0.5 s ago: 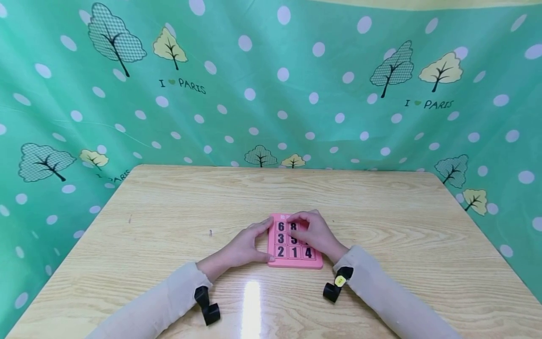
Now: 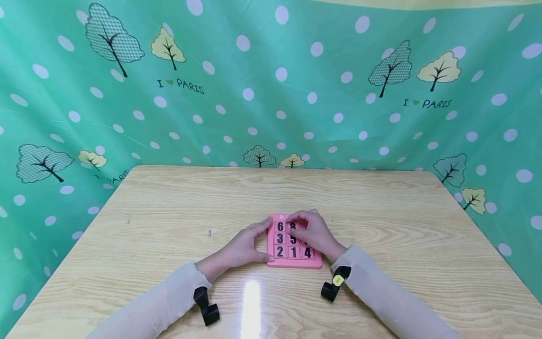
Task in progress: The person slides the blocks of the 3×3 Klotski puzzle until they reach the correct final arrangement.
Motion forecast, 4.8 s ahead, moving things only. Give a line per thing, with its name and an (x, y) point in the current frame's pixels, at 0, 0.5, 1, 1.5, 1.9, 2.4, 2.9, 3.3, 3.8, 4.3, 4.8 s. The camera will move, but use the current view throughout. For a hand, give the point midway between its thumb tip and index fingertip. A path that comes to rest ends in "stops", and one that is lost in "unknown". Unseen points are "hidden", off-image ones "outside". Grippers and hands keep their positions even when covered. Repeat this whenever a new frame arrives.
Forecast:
pink number 8 tile: (293, 226) (297, 226) (304, 227) stops
right hand: (284, 228) (288, 228) (295, 229) (297, 229) (295, 228) (285, 227) (276, 225) stops

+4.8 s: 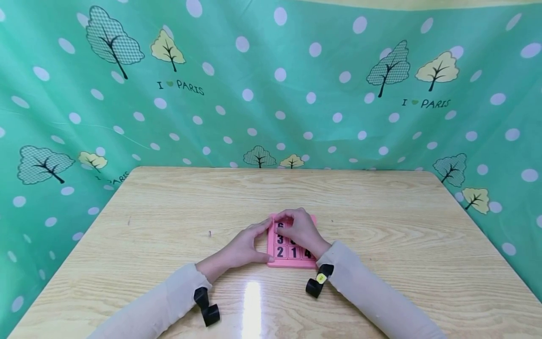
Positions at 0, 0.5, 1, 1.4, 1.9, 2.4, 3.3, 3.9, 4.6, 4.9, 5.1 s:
pink number 6 tile: (280, 226) (280, 226) (287, 226) (292, 227) stops
right hand: (271, 226) (272, 226) (278, 227) (282, 228) (283, 228) (284, 231) (284, 239) stops

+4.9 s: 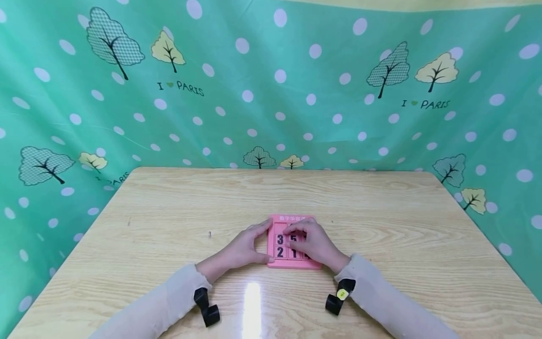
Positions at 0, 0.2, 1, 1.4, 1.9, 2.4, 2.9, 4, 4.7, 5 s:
pink number 3 tile: (280, 239) (280, 239) (280, 236) (279, 231) (279, 229) stops
right hand: (282, 240) (282, 240) (282, 237) (281, 233) (281, 230) (281, 229) (281, 228) (283, 253) stops

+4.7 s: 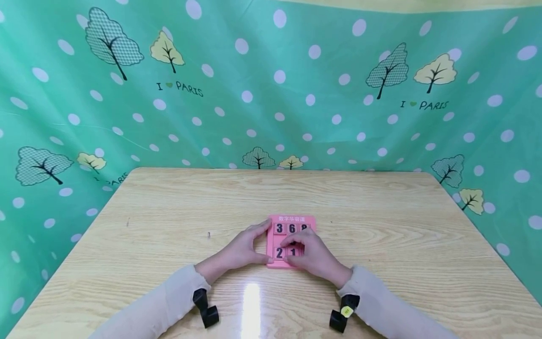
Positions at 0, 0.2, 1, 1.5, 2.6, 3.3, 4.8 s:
pink number 2 tile: (279, 252) (279, 250) (279, 241) stops
right hand: (281, 256) (281, 254) (279, 243) (280, 241) (295, 252) (296, 256) (293, 257)

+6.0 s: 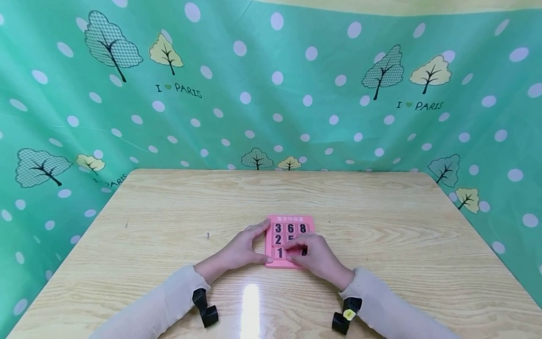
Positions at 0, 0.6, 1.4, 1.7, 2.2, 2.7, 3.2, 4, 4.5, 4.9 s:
pink number 4 tile: (304, 251) (304, 251) (304, 251) (304, 253) (304, 253) (303, 253) (299, 253) (291, 253) stops
right hand: (282, 256) (282, 254) (302, 254) (307, 255) (307, 256) (306, 255) (302, 256) (294, 255) (304, 244) (305, 241)

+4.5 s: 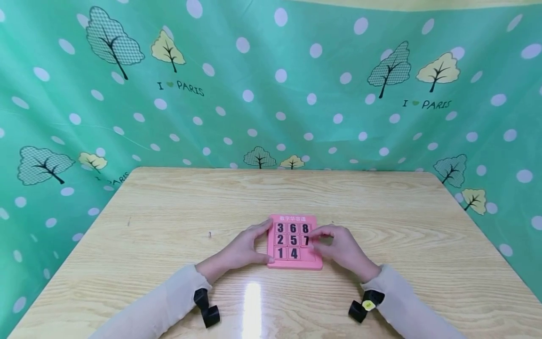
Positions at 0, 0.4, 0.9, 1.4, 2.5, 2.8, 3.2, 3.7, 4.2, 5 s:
pink number 7 tile: (307, 240) (307, 240) (306, 241) (307, 246) (307, 253) stops
right hand: (307, 244) (308, 242) (308, 243) (308, 247) (309, 254) (309, 254) (309, 252) (310, 239) (312, 230) (308, 232)

